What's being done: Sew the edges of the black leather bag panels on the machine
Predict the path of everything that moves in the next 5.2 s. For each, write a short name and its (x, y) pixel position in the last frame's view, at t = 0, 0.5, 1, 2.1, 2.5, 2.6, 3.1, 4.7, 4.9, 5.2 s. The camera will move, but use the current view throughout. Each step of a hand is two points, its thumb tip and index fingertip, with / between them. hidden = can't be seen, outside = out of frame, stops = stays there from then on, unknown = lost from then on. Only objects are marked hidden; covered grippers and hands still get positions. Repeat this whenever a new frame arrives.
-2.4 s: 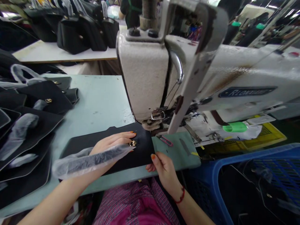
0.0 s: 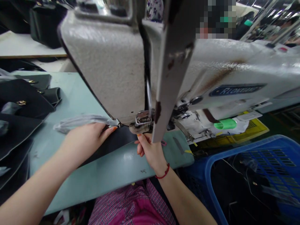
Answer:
black leather bag panel with wrapped handle: (105, 142) (95, 143) (93, 143) (109, 172) (104, 183) (108, 183) (126, 188) (136, 177) (138, 171) (131, 172)
right hand: (139, 132)/(139, 149) (137, 133)/(134, 145) (144, 153)/(140, 160) (145, 158)/(143, 163) (147, 138)/(140, 146) (132, 137)/(137, 151) (135, 139)/(142, 151) unknown

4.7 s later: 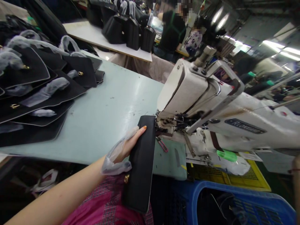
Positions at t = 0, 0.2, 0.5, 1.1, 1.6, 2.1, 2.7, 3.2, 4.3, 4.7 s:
black leather bag panel with wrapped handle: (141, 162) (142, 160) (135, 158) (124, 155) (146, 107) (146, 107) (146, 107) (146, 107) hidden hidden
black leather bag panel with wrapped handle: (47, 97) (47, 97) (47, 97) (47, 97) (51, 96) (57, 82) (118, 155) (114, 152) (139, 116) (141, 123)

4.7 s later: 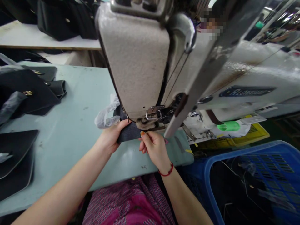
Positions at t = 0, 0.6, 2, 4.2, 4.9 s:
black leather bag panel with wrapped handle: (127, 125) (128, 126) (122, 119) (106, 143) (106, 143)
pink thread snips: (166, 141) (166, 141) (166, 141) (172, 161) (140, 137)
right hand: (142, 131)/(142, 146) (140, 134)/(140, 146) (136, 130)/(129, 142) (173, 156)/(166, 152) (141, 142)/(140, 140)

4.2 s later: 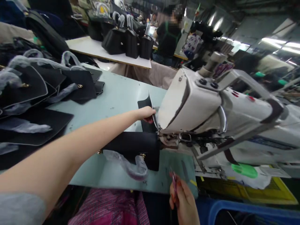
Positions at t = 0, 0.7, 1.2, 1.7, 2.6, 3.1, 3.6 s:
black leather bag panel with wrapped handle: (129, 149) (129, 149) (129, 149) (134, 144) (124, 157) (127, 149) (127, 149)
pink thread snips: (175, 186) (153, 149) (169, 160) (176, 166) stops
right hand: (178, 180)/(170, 174) (154, 155)/(152, 153) (165, 161)/(164, 155) (154, 157)/(153, 170) (156, 158)/(158, 172) (156, 155)/(158, 170) (155, 162)/(152, 176)

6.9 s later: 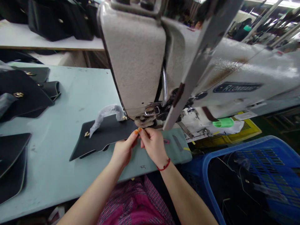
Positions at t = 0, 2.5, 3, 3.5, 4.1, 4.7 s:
black leather bag panel with wrapped handle: (107, 134) (112, 165) (141, 172) (140, 174) (139, 181) (137, 172)
right hand: (140, 128)/(141, 142) (133, 133)/(138, 146) (139, 137)/(143, 145) (144, 167)/(143, 170) (146, 168)/(153, 181) (145, 156)/(150, 169)

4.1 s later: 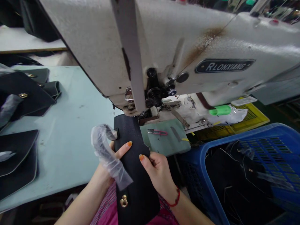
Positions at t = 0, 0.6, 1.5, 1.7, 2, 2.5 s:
black leather bag panel with wrapped handle: (135, 169) (133, 161) (127, 144) (124, 141) (125, 134) (115, 132)
left hand: (133, 143)/(125, 134) (131, 135)/(126, 128) unknown
right hand: (141, 156)/(149, 169) (140, 146)/(146, 157) (134, 124)/(142, 136) (133, 122)/(141, 134) (138, 119)/(142, 131) (135, 118)/(133, 130)

